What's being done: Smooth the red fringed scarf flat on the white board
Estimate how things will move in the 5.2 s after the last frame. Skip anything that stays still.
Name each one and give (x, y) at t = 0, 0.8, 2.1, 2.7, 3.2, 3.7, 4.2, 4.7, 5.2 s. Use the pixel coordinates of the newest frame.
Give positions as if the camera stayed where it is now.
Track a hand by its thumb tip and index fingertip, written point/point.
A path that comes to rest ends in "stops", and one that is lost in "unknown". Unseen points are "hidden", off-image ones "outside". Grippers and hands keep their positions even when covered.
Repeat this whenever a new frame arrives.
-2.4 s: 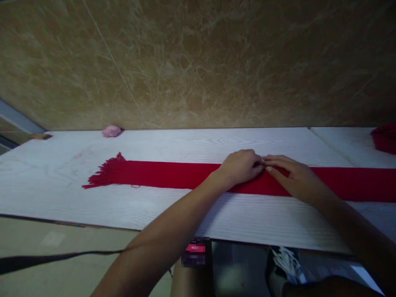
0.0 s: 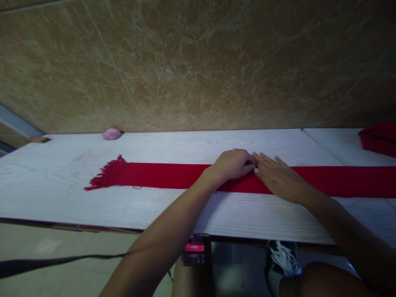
left hand: (253, 166)/(253, 166) (253, 165)/(253, 165) (246, 166)/(245, 167) stops

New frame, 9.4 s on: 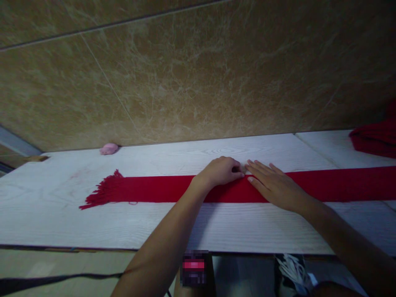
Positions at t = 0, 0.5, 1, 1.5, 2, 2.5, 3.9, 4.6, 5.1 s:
left hand: (241, 175)/(240, 176) (241, 175)/(240, 175) (239, 176)/(240, 177) (241, 176)/(241, 177) (235, 172)/(233, 159) (237, 175)/(233, 159) (236, 170)/(228, 175) (237, 172)/(231, 174) (238, 173)/(232, 175)
right hand: (249, 179)/(243, 168) (249, 179)/(242, 167) (247, 178)/(241, 166) (247, 179)/(242, 168) (239, 179)/(234, 166) (239, 184)/(234, 167) (244, 189)/(239, 171) stops

